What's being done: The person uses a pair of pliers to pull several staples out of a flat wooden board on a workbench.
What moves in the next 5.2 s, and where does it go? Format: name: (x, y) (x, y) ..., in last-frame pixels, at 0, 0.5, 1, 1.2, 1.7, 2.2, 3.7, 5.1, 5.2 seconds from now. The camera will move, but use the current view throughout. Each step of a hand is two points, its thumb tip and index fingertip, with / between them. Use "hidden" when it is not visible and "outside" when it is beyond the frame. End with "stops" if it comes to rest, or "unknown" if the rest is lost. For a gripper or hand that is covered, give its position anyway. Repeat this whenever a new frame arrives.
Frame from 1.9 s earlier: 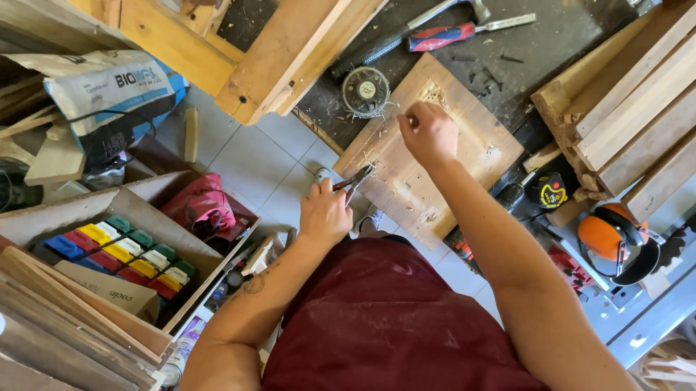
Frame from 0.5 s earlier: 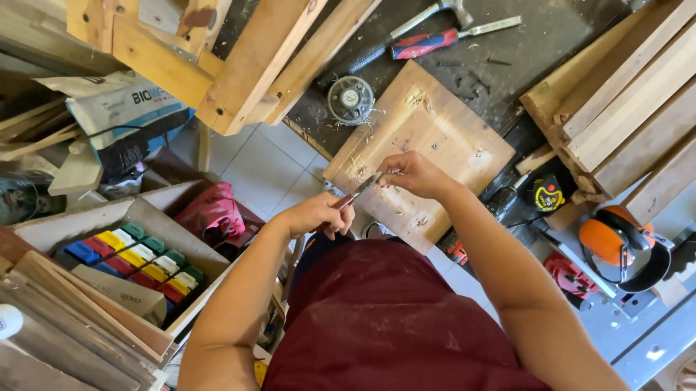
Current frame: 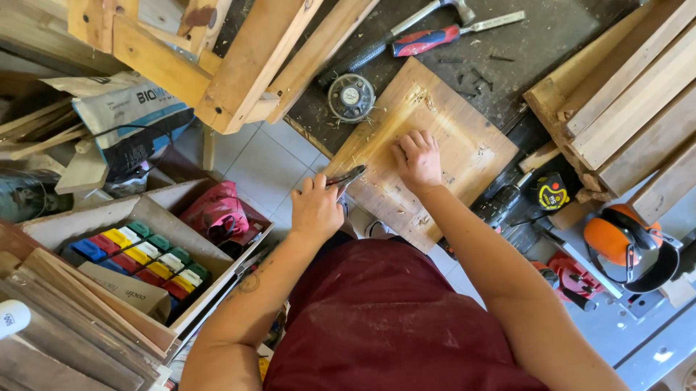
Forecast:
red-handled pliers: (345, 179) (353, 177) (354, 184) (355, 182) (355, 179) (348, 182) (299, 167) (344, 182) (342, 178)
left hand: (335, 208)/(332, 198) (351, 202)/(341, 201) (357, 210)/(347, 209) (359, 209)/(350, 214) (356, 201)/(348, 197) (350, 213)/(346, 218) (311, 184)/(314, 186) (341, 208)/(330, 210) (342, 208)/(327, 207)
right hand: (392, 146)/(399, 148) (390, 146)/(397, 148) (389, 147)/(396, 148) (388, 149)/(395, 150) (386, 146)/(393, 147) (352, 155)/(352, 160) (332, 118)/(328, 113) (413, 175)/(415, 170) (435, 192)/(440, 187)

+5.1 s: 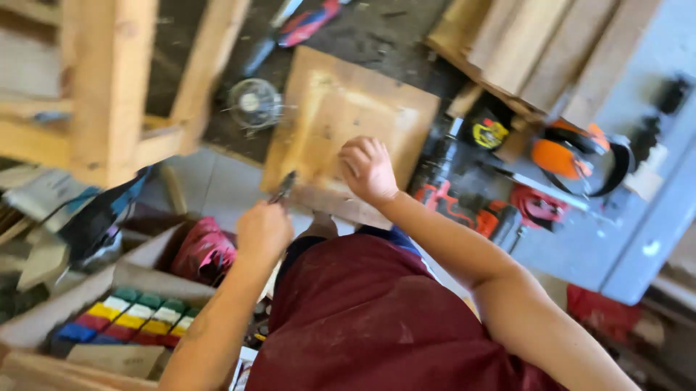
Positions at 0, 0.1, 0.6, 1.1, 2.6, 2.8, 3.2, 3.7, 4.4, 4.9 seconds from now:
red-handled pliers: (282, 190) (277, 188) (268, 181) (276, 172) (237, 250) (257, 235) (288, 219) (290, 215) (291, 200) (294, 198)
square wooden board: (350, 137) (350, 137) (350, 137) (363, 142) (362, 146) stops
left hand: (287, 217)/(278, 222) (287, 217)/(273, 220) (289, 203)/(279, 207) (295, 194)/(289, 194) (261, 256)/(266, 257) (274, 251)/(274, 253) (281, 240)/(282, 233) (286, 239)/(282, 231) (280, 217)/(279, 213) (294, 216)/(278, 224)
right hand: (343, 163)/(341, 157) (370, 172)/(372, 165) (426, 181)/(433, 173) (408, 155)/(439, 138) (287, 176)/(295, 155) (286, 173)/(292, 156) (309, 179)/(303, 173) (304, 188)/(305, 187) (320, 159)/(316, 152) (315, 159)/(314, 154)

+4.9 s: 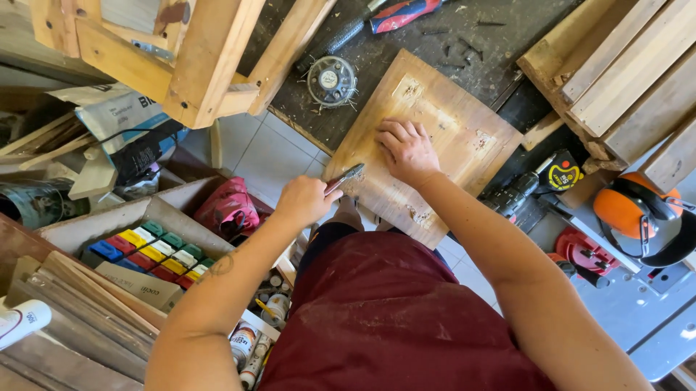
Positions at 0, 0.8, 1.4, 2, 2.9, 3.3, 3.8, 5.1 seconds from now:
red-handled pliers: (344, 178) (346, 176) (340, 168) (320, 158) (316, 177) (333, 184) (331, 185) (342, 178)
left hand: (340, 195)/(321, 199) (335, 193)/(321, 198) (337, 170)/(326, 196) (324, 175)/(322, 198) (312, 197)/(305, 200) (324, 200)/(313, 199) (321, 198)/(311, 195) (346, 190)/(322, 210)
right hand: (377, 145)/(377, 140) (378, 147)/(377, 141) (373, 144)/(376, 142) (344, 136)/(341, 131) (331, 78)/(337, 87) (375, 112)/(377, 111) (380, 134)/(382, 124) (382, 139)/(383, 126)

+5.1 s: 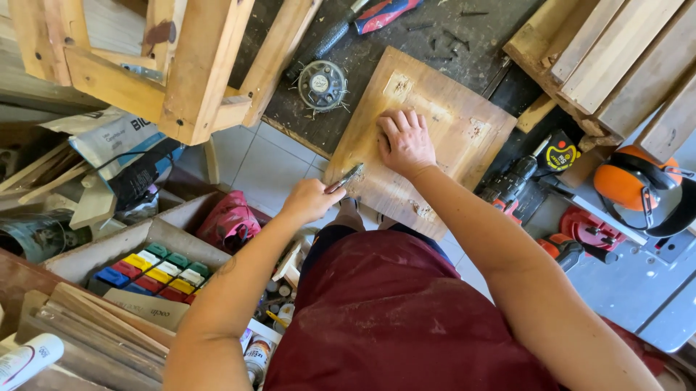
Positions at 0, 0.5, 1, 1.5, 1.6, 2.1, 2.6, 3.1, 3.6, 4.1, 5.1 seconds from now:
red-handled pliers: (344, 179) (338, 163) (293, 173) (331, 189) (334, 188) (342, 183) (340, 185) (344, 184) (344, 184) (332, 168) (298, 169)
left hand: (349, 191)/(327, 213) (340, 172)/(327, 204) (299, 185)/(304, 210) (327, 202)/(314, 205) (330, 200)/(318, 203) (334, 195)/(326, 204) (345, 196)/(333, 220) (342, 202)/(328, 209) (350, 199)/(335, 222) (341, 183)/(338, 210) (307, 183)/(315, 184)
right hand: (380, 137)/(379, 123) (358, 149)/(361, 144) (312, 108)/(326, 107) (368, 122)/(370, 117) (373, 133)/(374, 127) (374, 139)/(374, 130) (374, 140)/(371, 131) (375, 139)/(373, 130) (375, 137)/(373, 129) (341, 154)/(346, 151) (448, 157)/(450, 161)

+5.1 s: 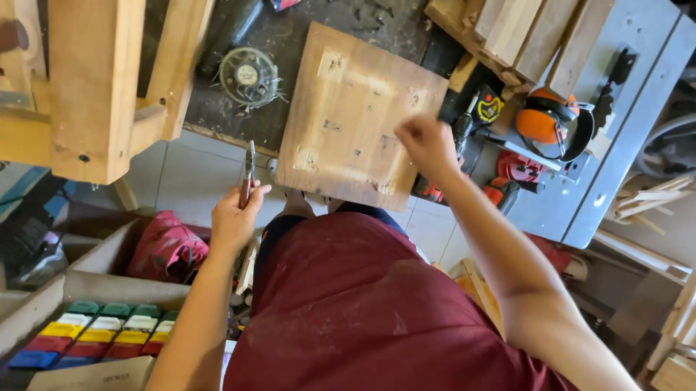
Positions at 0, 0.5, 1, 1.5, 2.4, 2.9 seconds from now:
red-handled pliers: (247, 176) (256, 163) (434, 211) (415, 178) (281, 152) (244, 155)
square wooden board: (361, 117) (364, 118) (465, 145) (483, 154) (415, 117) (360, 143)
left hand: (262, 189)/(269, 188) (276, 183)/(289, 195) (444, 245)/(436, 262) (431, 178)/(433, 177) (335, 188)/(313, 152) (278, 185)/(269, 156)
right hand: (398, 130)/(400, 134) (402, 186)/(414, 161) (543, 191)/(501, 135) (544, 191)/(546, 168) (484, 173)/(496, 143) (457, 180)/(454, 166)

